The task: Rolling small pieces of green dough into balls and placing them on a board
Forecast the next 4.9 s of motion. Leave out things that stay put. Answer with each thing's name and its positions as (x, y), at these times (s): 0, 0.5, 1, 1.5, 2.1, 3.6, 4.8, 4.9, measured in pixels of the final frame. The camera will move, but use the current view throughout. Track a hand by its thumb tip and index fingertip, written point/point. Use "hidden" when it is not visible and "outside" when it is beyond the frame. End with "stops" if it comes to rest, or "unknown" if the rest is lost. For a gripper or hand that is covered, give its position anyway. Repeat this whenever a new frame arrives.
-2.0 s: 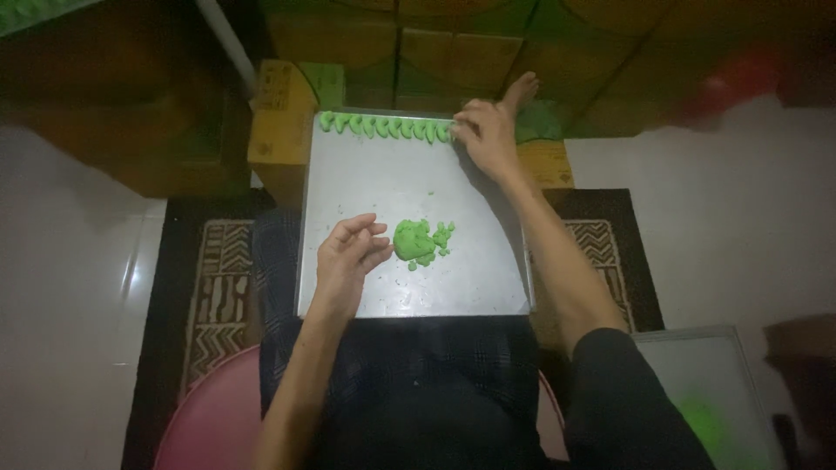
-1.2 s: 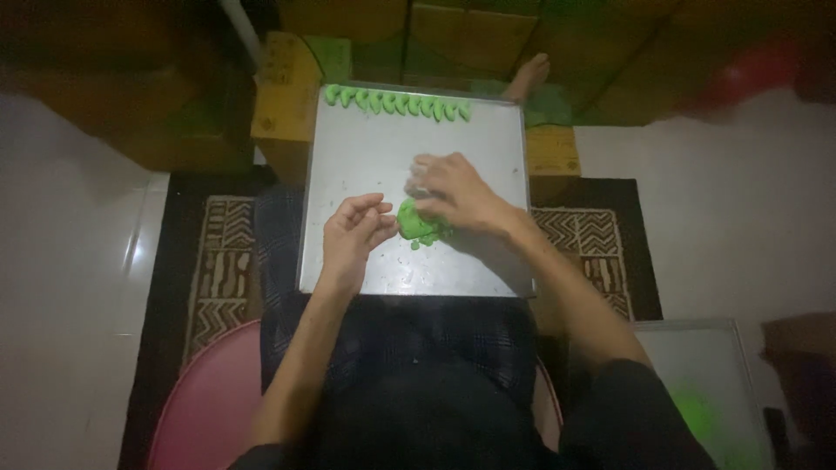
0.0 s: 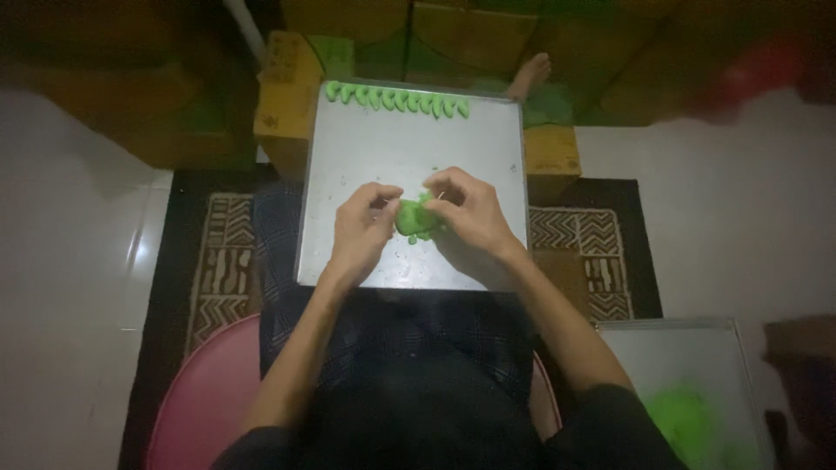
small green dough piece: (426, 200) (420, 200) (419, 199) (407, 196) (400, 198) (412, 197) (414, 201) (413, 204)
left hand: (397, 203)/(400, 193) (405, 198)/(409, 186) (418, 203)/(424, 193) (404, 195)/(410, 186) (399, 199)/(405, 186) (409, 198)/(416, 186) (406, 194)/(421, 202) (405, 194)/(421, 203)

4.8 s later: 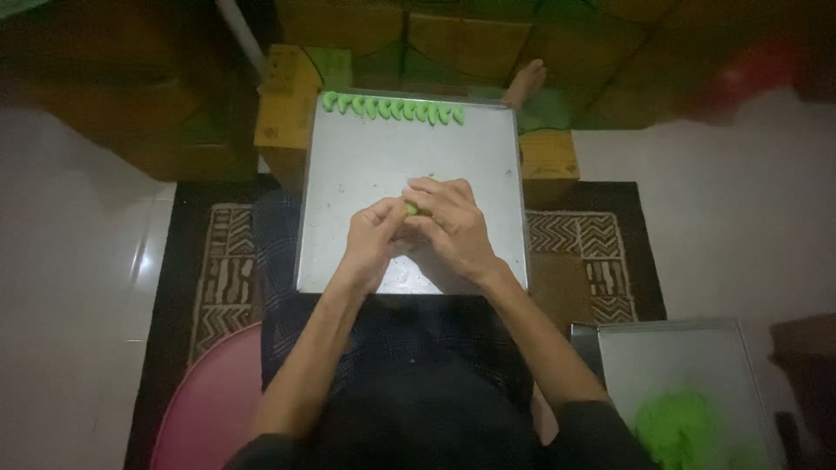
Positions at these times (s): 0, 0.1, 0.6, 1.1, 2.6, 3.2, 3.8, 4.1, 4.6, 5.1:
small green dough piece: (410, 209) (410, 212) (411, 212) hidden hidden (383, 220) (383, 224) (383, 225) (384, 228) (386, 218)
left hand: (403, 202)/(417, 210) (402, 203)/(418, 211) (398, 205)/(421, 214) (342, 170)/(393, 155) (355, 173)/(416, 160) (340, 173)/(402, 157) (342, 175)/(402, 159) (347, 176)/(402, 163) (351, 176)/(412, 164) (340, 171)/(402, 156)
right hand: (416, 219)/(410, 195) (412, 219)/(405, 197) (411, 215)/(407, 198) (379, 267)/(372, 224) (397, 254)/(388, 208) (389, 263)/(386, 211) (392, 278)/(384, 221) (393, 275)/(381, 226) (395, 260)/(383, 215) (402, 236)/(400, 202)

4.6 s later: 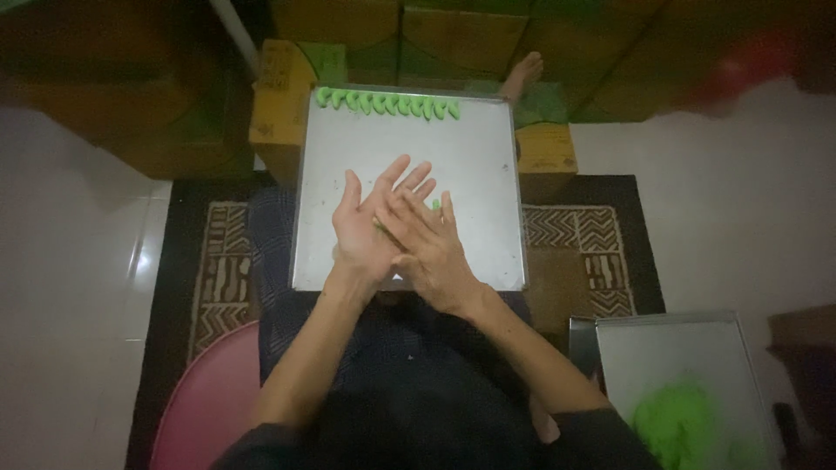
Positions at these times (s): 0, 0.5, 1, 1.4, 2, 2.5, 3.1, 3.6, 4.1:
small green dough piece: (380, 225) (382, 215) (404, 197) (410, 197) (455, 139) (471, 105) (471, 99) (466, 105) (466, 105)
left hand: (346, 172)/(409, 159) (335, 166)/(399, 150) (384, 181)/(410, 178) (387, 190)/(405, 185) (381, 190)/(388, 172) (364, 193)/(374, 179) (362, 197)/(368, 184) (362, 208)/(367, 195) (374, 217)/(371, 196)
right hand: (392, 257)/(380, 211) (399, 233)/(397, 198) (420, 202)/(415, 187) (423, 202)/(420, 182) (465, 146)/(465, 132) (478, 113)/(474, 100) (470, 116)/(476, 98) (435, 162)/(442, 164) (408, 239)/(404, 211)

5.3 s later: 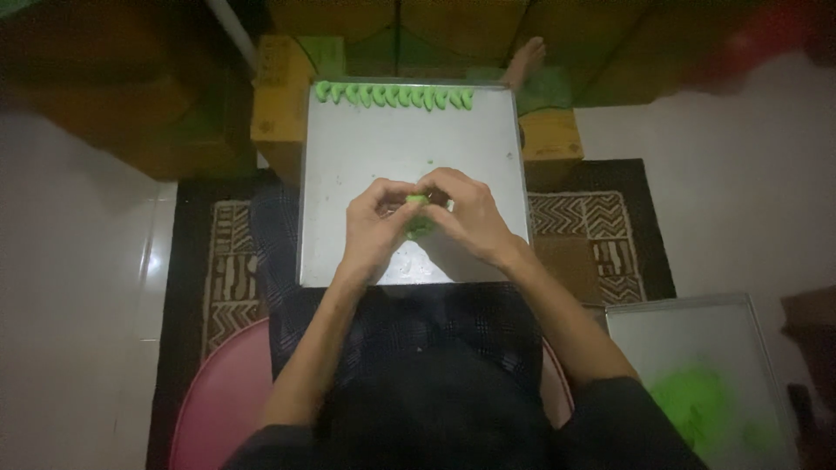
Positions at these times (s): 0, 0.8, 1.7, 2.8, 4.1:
left hand: (419, 202)/(419, 190) (410, 197)/(418, 189) (408, 196)/(418, 190) (401, 197)/(410, 194) (396, 197)/(408, 192)

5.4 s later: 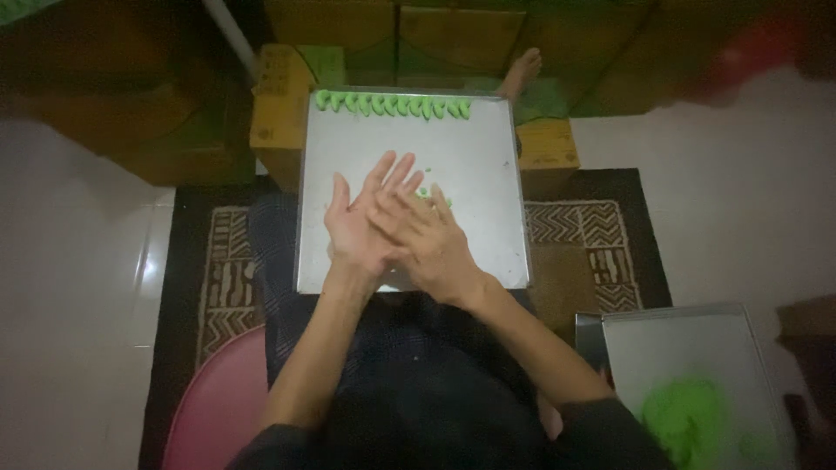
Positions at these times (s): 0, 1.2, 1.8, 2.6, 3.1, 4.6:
small green dough piece: hidden hidden (381, 231) (380, 227) (379, 225) (482, 115)
left hand: (334, 175)/(395, 154) (335, 175)/(394, 156) (345, 178)/(405, 162) (325, 172)/(386, 152) (338, 177)/(398, 157) (376, 203)/(383, 191)
right hand: (381, 255)/(369, 213) (394, 255)/(376, 221) (385, 238)/(383, 224) (388, 268)/(371, 216) (395, 245)/(384, 193) (489, 117)/(492, 108)

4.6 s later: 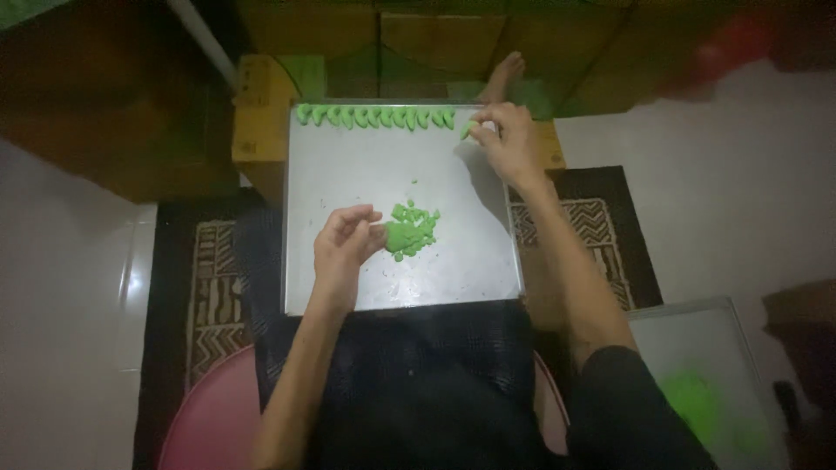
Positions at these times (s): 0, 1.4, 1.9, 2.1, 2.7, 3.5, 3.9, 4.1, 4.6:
left hand: (364, 222)/(371, 210) (358, 230)/(365, 219) (372, 237)/(376, 226) (375, 239)/(381, 228) (393, 225)/(395, 216) (385, 222)/(405, 207) (384, 223)/(405, 207) (377, 221)/(397, 205) (350, 203)/(394, 190)
right hand: (475, 130)/(477, 121) (410, 219)/(407, 199) (397, 238)/(395, 229) (401, 231)/(398, 224) (399, 236)/(393, 215) (400, 229)/(393, 218) (400, 232)/(390, 220) (396, 237)/(386, 221) (389, 235)/(381, 227)

